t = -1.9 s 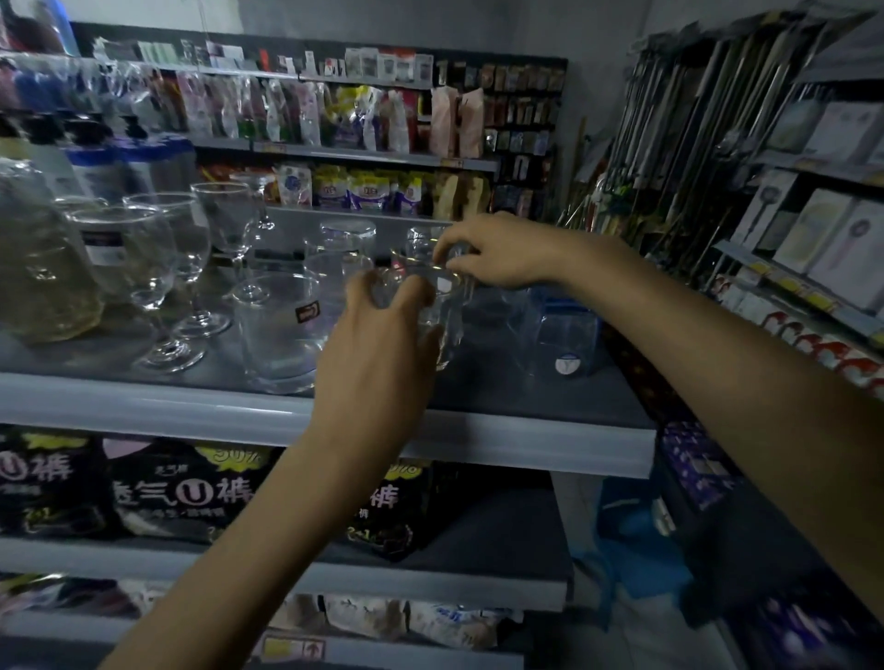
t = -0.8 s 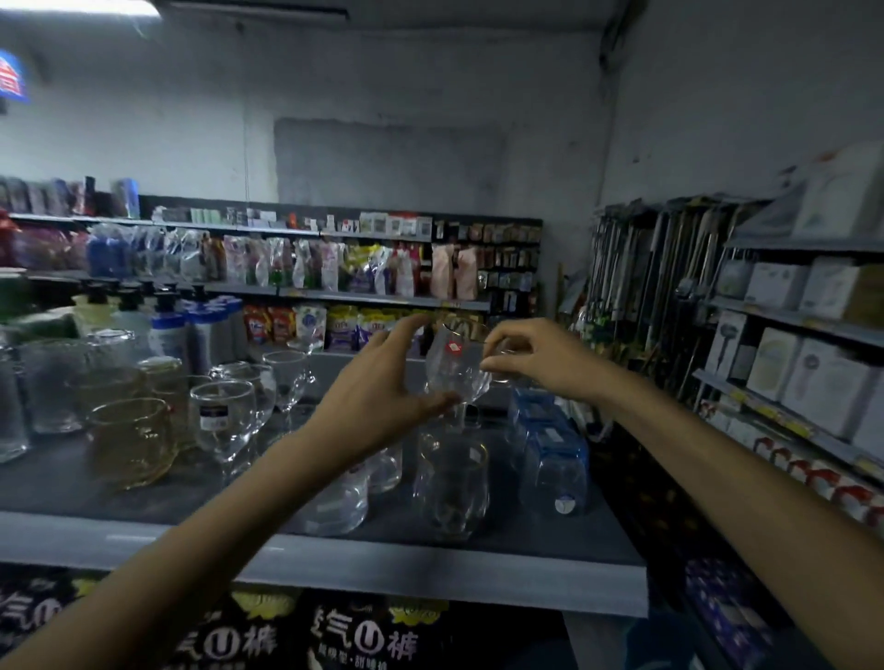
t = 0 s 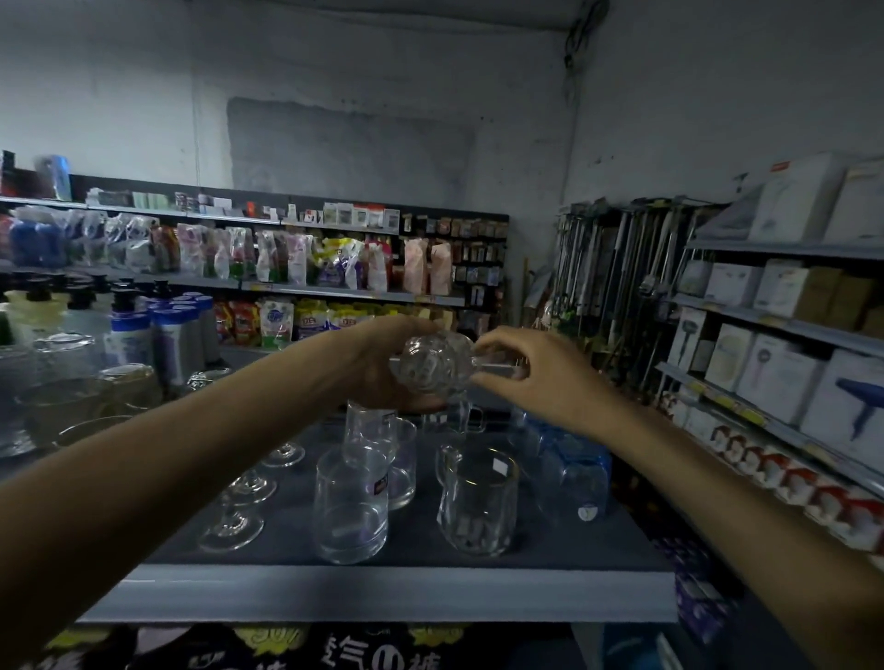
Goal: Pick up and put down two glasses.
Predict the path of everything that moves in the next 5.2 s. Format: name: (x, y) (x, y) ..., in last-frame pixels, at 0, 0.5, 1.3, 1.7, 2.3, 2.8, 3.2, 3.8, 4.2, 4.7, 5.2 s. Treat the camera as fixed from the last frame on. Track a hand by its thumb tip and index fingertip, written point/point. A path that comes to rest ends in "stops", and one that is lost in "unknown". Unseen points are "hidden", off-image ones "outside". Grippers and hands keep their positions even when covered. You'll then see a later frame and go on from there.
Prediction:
gold-rimmed glass mug with red sticker: (435, 363) (454, 368) (453, 426) (451, 433) (451, 433) (451, 433) (451, 433) (453, 429) stops
clear glass mug with barcode: (445, 417) (445, 417) (445, 417) (445, 417) (446, 396) stops
left hand: (450, 333)/(444, 357) (472, 333)/(446, 346) (455, 433)/(448, 406) (460, 391)/(449, 384) (436, 395)/(433, 380) (442, 401)/(435, 393) (425, 397)/(436, 375) (450, 433)/(437, 411) (461, 425)/(453, 398) (462, 432)/(449, 408) (452, 438)/(446, 408)
right hand: (473, 378)/(472, 349) (485, 354)/(489, 352) (480, 426)/(482, 427) (479, 399)/(477, 397) (454, 393)/(452, 381) (462, 393)/(457, 377) (470, 387)/(462, 373) (466, 429)/(460, 403) (488, 426)/(469, 393) (472, 428)/(458, 398) (479, 420)/(466, 392)

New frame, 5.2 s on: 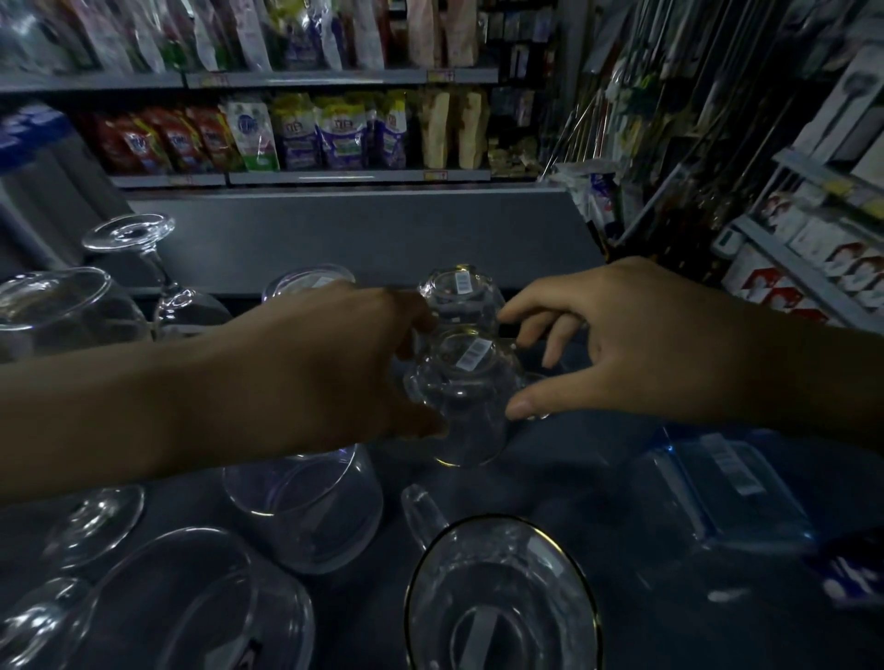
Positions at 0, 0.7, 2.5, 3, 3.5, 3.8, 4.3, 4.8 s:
gold-rimmed glass mug with red sticker: (464, 394) (463, 393) (464, 416) stops
gold-rimmed glass mug with white sticker: (500, 605) (500, 605) (482, 609) outside outside (530, 622) (460, 506) (464, 496)
left hand: (450, 421)/(443, 339) (382, 472)/(405, 375) outside unknown
right hand: (504, 419)/(479, 313) (526, 357)/(483, 291) outside unknown

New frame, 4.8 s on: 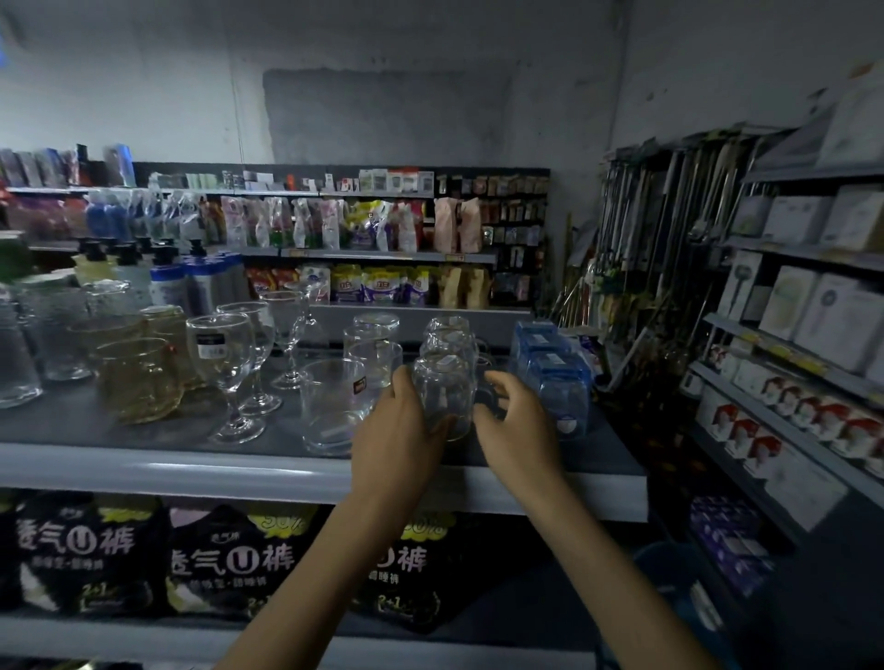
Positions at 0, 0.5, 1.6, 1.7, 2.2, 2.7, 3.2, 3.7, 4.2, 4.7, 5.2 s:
left hand: (449, 414)/(406, 366) (453, 396)/(408, 363) (447, 389)/(404, 351) (447, 388)/(405, 351) (452, 389)/(406, 356) (448, 389)/(422, 339) (448, 389)/(408, 359) (454, 398)/(417, 364) (455, 396)/(419, 373) (470, 389)/(421, 355) (460, 391)/(417, 373)
right hand: (478, 402)/(484, 368) (492, 395)/(484, 359) (474, 408)/(471, 344) (473, 409)/(470, 345) (476, 404)/(471, 341) (459, 375)/(470, 345) (463, 375)/(481, 347) (456, 380)/(473, 347) (463, 378)/(486, 352) (471, 373)/(479, 355) (468, 375)/(492, 355)

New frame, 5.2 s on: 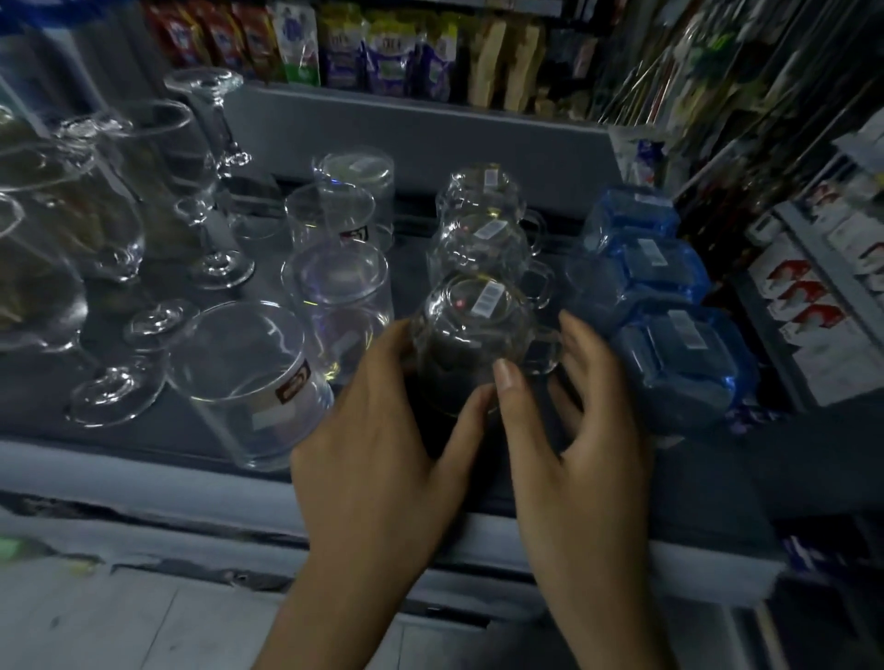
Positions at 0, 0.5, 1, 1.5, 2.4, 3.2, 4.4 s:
gold-rimmed glass mug with white sticker: (472, 340) (475, 340) (475, 335) (478, 330) (483, 321) stops
wide clear tumbler with dark label: (253, 383) (253, 383) (253, 383) (253, 383) (156, 441) outside outside
iridescent glass tumbler: (340, 304) (340, 304) (340, 304) (340, 304) (338, 376) outside outside
left hand: (491, 384)/(416, 323) (490, 384)/(412, 320) (478, 395)/(394, 308) (265, 440)/(182, 338) (192, 506)/(97, 592) outside unknown
right hand: (514, 377)/(563, 309) (512, 372)/(557, 304) (507, 384)/(551, 315) (349, 360)/(332, 264) (281, 413)/(289, 378) outside outside

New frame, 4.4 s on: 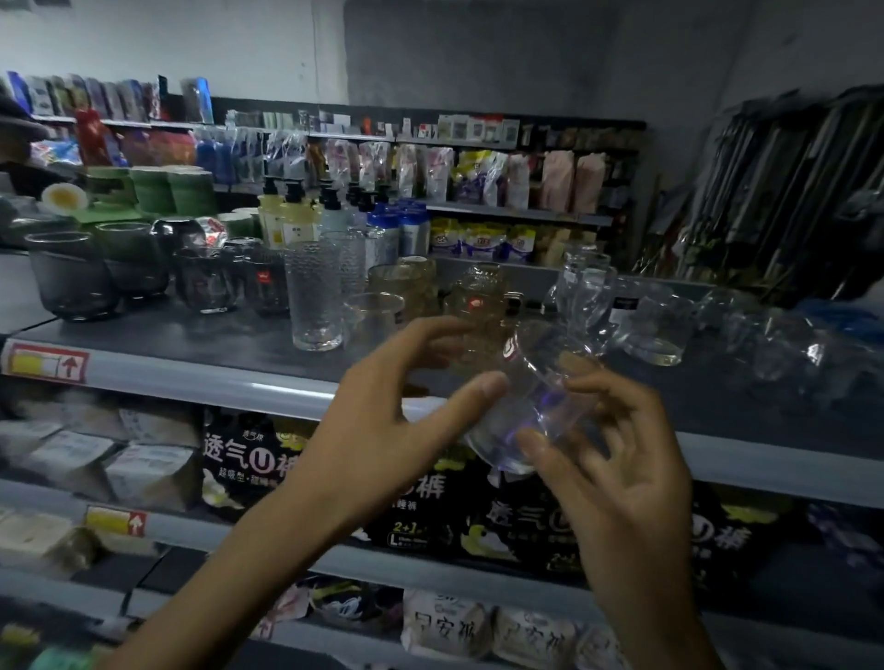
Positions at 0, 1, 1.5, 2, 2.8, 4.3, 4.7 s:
iridescent glass tumbler: (532, 398) outside (880, 378) outside outside (869, 379) (868, 379)
small clear glass with dark label: (659, 329) (668, 329) (633, 323) (685, 317) (683, 326) (705, 340) (705, 340)
left hand: (494, 376)/(478, 323) (788, 372)/(688, 344) (713, 351)/(636, 326) (779, 340)/(702, 324) (767, 349)/(711, 298) unknown
right hand: (523, 444)/(564, 397) (874, 387)/outside (865, 395)/outside (878, 394)/outside (881, 391)/outside (855, 392)/outside (854, 392)/outside

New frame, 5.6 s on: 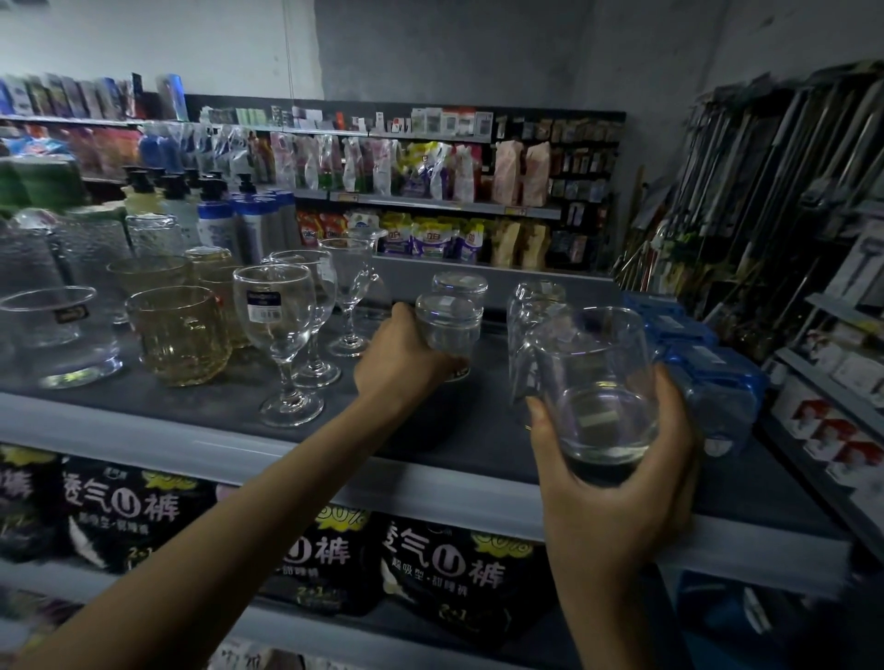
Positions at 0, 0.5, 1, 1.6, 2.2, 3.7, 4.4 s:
iridescent glass tumbler: (595, 385) (598, 385) (596, 383) (599, 384) (596, 386) (427, 378) (432, 370)
small clear glass with dark label: (446, 336) (446, 330) (447, 328) (448, 327) (449, 326) (424, 310) (424, 310)
left hand: (478, 364)/(425, 323) (476, 359)/(423, 328) (469, 351)/(422, 326) (471, 354)/(419, 338) (483, 366)/(419, 340) (448, 427)/(401, 374) (447, 404)/(407, 354)
right hand: (544, 402)/(654, 376) (545, 401)/(658, 377) (546, 401)/(657, 374) (545, 402)/(658, 377) (545, 401)/(652, 369) (402, 370)/(462, 307) (434, 339)/(474, 336)

